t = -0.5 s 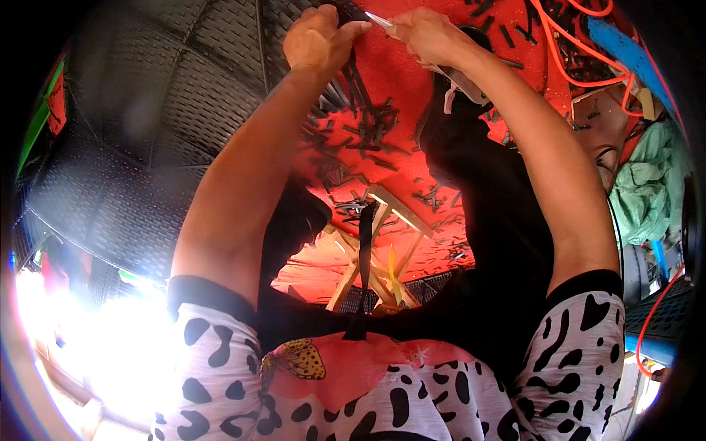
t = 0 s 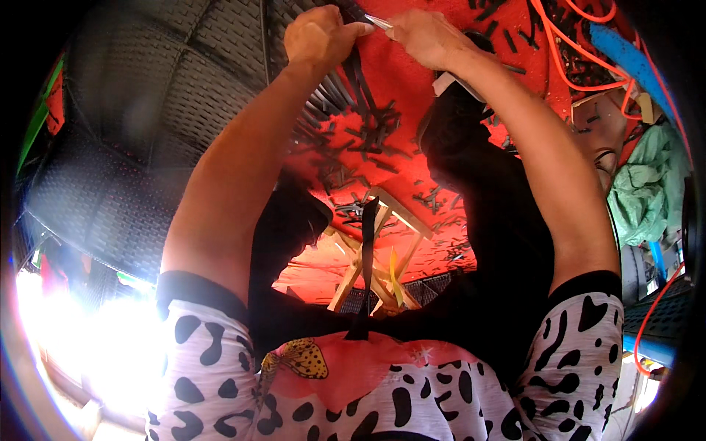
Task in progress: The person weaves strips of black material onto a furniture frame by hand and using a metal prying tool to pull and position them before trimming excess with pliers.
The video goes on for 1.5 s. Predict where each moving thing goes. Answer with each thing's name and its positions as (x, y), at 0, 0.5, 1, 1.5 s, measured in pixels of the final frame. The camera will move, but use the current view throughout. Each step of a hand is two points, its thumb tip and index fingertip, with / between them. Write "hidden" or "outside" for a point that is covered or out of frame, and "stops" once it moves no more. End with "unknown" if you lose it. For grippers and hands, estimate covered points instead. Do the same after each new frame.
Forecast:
metal prying tool: (430, 57) (439, 60) (396, 78) (364, 28)
black weaving strip: (354, 71) (366, 71) (357, 68) (338, 31)
left hand: (363, 28)/(330, 35) (365, 26)/(337, 29) (358, 27)/(331, 27) (369, 53)/(347, 36)
right hand: (391, 32)/(400, 38) (387, 36)/(398, 48) (366, 28)/(381, 32) (346, 4)/(358, 14)

